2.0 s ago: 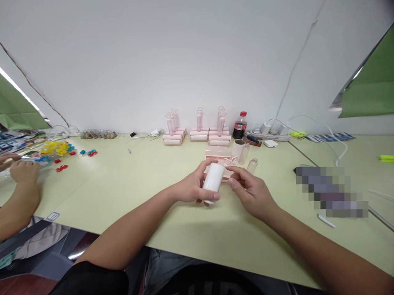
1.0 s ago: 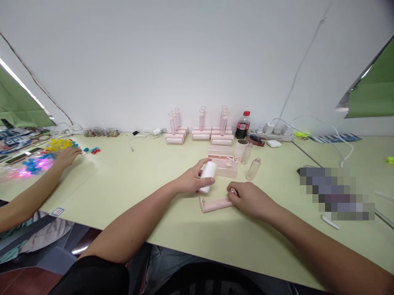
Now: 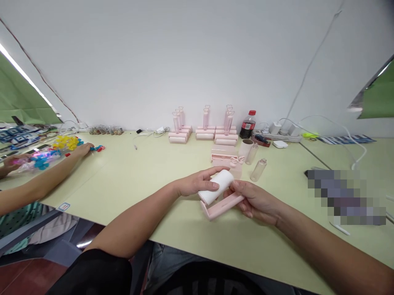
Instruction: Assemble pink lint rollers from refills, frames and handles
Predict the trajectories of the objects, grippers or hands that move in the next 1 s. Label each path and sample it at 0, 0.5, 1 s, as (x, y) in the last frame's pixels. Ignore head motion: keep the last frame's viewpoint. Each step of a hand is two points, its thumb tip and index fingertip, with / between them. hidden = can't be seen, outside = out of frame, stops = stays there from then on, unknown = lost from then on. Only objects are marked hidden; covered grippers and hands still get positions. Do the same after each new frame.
left hand: (223, 188)/(230, 169) (223, 181)/(231, 170) (216, 197)/(232, 176)

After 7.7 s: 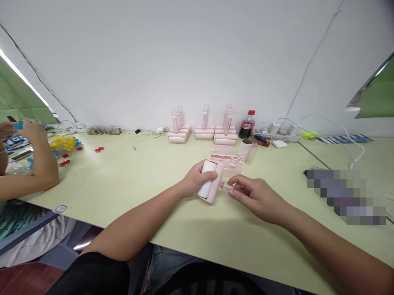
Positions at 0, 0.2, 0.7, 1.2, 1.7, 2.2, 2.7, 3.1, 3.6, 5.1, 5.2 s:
white lint refill roll: (206, 179) (208, 179) (210, 170) (194, 163) (195, 164) (199, 170) (201, 171) (202, 172) (200, 170) (207, 158) (207, 156)
pink roller frame: (215, 183) (216, 182) (217, 178) (202, 165) (202, 166) (207, 173) (209, 174) (210, 176) (206, 174) (215, 162) (215, 161)
clear pink tube handle: (229, 188) (230, 188) (232, 180) (221, 166) (224, 168) (229, 179) (231, 180) (232, 179) (229, 181) (231, 173) (230, 171)
pink handle cap with loop: hidden hidden (240, 166) (241, 162) (245, 169) (251, 185) (254, 185) (253, 184) (250, 188) stops
translucent pink roller cover: (231, 172) (231, 172) (231, 172) (231, 172) (231, 172) (231, 172) (231, 172) (231, 172) (231, 172) (201, 149) (202, 148)
left hand: (219, 174)/(215, 170) (220, 175)/(216, 169) (224, 174)/(215, 163) (207, 158)/(198, 154) (208, 160)/(200, 156) (213, 167)/(207, 162) (217, 168)/(209, 161) (217, 169)/(208, 164) (215, 169)/(208, 164) (197, 152)/(198, 151) (197, 153)/(198, 151)
right hand: (229, 191)/(229, 190) (229, 191)/(228, 190) (230, 174)/(230, 178) (238, 164)/(237, 162) (245, 165)/(249, 167) (242, 168)/(232, 172) (244, 174)/(243, 173) (243, 177)/(246, 175) (244, 183)/(228, 174) (237, 188)/(233, 187) (237, 187)/(233, 186)

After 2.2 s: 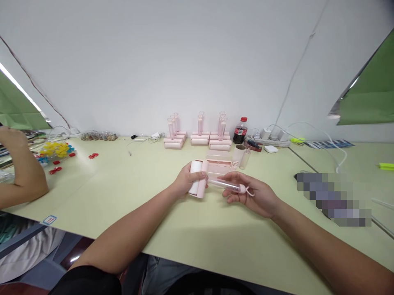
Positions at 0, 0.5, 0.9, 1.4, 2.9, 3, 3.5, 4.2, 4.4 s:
white lint refill roll: (195, 176) (197, 177) (198, 178) (196, 176) (202, 164) (203, 162) (204, 163) (203, 160) hidden
pink roller frame: (203, 179) (205, 180) (205, 182) (202, 180) (210, 168) (210, 167) (211, 168) (210, 163) (205, 152)
clear pink tube handle: (224, 185) (226, 185) (226, 185) (224, 187) (225, 179) (225, 177) (225, 178) (223, 196) (214, 172)
pink handle cap with loop: (245, 190) (248, 190) (247, 189) (244, 193) (242, 191) (242, 191) (240, 191) (234, 207) (220, 174)
translucent pink roller cover: (218, 173) (218, 173) (218, 173) (218, 173) (196, 155) (196, 155) (198, 158) (198, 158) (206, 157)
left hand: (209, 173)/(203, 168) (212, 174)/(205, 167) (213, 175)/(204, 170) (211, 175)/(204, 170) (193, 158)/(194, 157) (193, 159)/(194, 157) (197, 162)/(198, 159) (213, 183)/(214, 181) (199, 155)/(197, 155)
right hand: (236, 173)/(227, 178) (238, 179)/(237, 178) (237, 183)/(240, 180) (239, 188)/(223, 180) (232, 194)/(228, 193) (232, 192)/(228, 192) (231, 189)/(228, 192) (243, 201)/(216, 192) (239, 191)/(218, 172)

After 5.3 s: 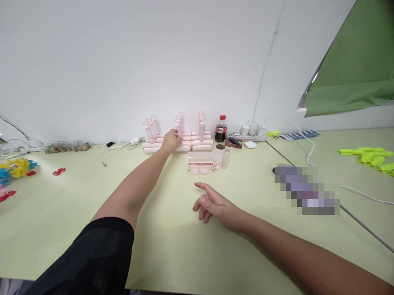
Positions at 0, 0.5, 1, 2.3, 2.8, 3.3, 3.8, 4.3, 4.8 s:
white lint refill roll: (220, 153) (220, 153) (214, 136) (197, 185) (197, 184) (198, 182) (200, 183) (199, 182) (182, 166)
round pink end plug: (204, 170) (204, 170) (204, 170) hidden hidden (217, 177) (211, 182) (210, 179) (183, 151)
left hand: (181, 139)/(178, 133) (215, 152)/(219, 136) (215, 135)/(210, 119) (203, 196)/(201, 185) (201, 198)/(199, 183) (193, 191)/(197, 176) (194, 191)/(200, 176) (194, 190)/(198, 175) (189, 176)/(177, 152)
right hand: (199, 196)/(194, 186) (196, 202)/(192, 189) (200, 200)/(195, 195) (218, 187)/(216, 189) (236, 189)/(238, 195) (219, 183)/(217, 180) (212, 185)/(209, 178) (214, 183)/(212, 170) (208, 186)/(202, 173)

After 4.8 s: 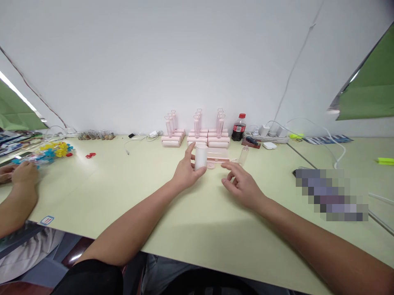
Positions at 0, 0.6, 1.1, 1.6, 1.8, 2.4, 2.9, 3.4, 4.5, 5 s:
white lint refill roll: (201, 157) (195, 160) (197, 163) (197, 162) (197, 162) (204, 165) (202, 163) (196, 161) (199, 171) (202, 175)
pink roller frame: (218, 160) (218, 160) (218, 160) (218, 160) (218, 160) (218, 160) (218, 160) (218, 160) (209, 194) (211, 187)
round pink end plug: (201, 145) (184, 155) hidden hidden hidden hidden hidden hidden hidden hidden
round pink end plug: (211, 166) (211, 166) (217, 172) (223, 178) (222, 179) (215, 166) (213, 163) (206, 163) (197, 185) (198, 187)
left hand: (205, 169)/(195, 145) (192, 154)/(184, 155) (191, 155)/(191, 159) (190, 154)/(190, 160) (190, 154)/(190, 160) (194, 157)/(194, 162) (193, 156)/(194, 161) (188, 152)/(189, 157) (203, 162)/(201, 159) (206, 165)/(204, 162)
right hand: (223, 180)/(218, 167) (213, 177)/(211, 177) (221, 181)/(224, 182) (223, 184)/(220, 179) (223, 182)/(221, 181) (214, 170)/(217, 167) (219, 168)/(222, 163) (222, 172)/(220, 163) (215, 179)/(217, 179) (213, 170)/(215, 177)

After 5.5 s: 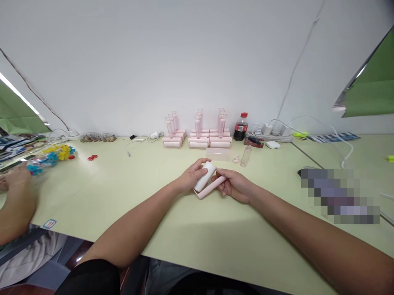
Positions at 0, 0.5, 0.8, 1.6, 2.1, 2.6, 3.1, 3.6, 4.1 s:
white lint refill roll: (204, 177) (209, 175) (209, 175) (208, 174) (207, 175) (210, 172) (205, 170) (197, 165) (195, 165)
pink roller frame: (211, 188) (214, 184) (214, 182) (213, 181) (213, 182) (215, 176) (212, 175) (204, 169) (201, 167)
clear pink tube handle: (246, 157) (246, 157) (246, 157) (246, 157) (246, 157) (246, 157) (246, 157) (246, 154) (213, 170)
left hand: (210, 169)/(211, 163) (215, 177)/(219, 171) (215, 178)/(219, 172) (214, 178)/(218, 172) (213, 180)/(217, 169) (213, 177)/(214, 162) (207, 176)/(206, 166) (203, 162)/(201, 161) (201, 160)/(200, 164)
right hand: (215, 169)/(216, 175) (213, 169)/(211, 177) (212, 170)/(213, 177) (212, 169)/(211, 176) (211, 172)/(210, 175) (215, 171)/(211, 171) (217, 170)/(214, 166) (240, 155)/(248, 147) (218, 176)/(210, 166)

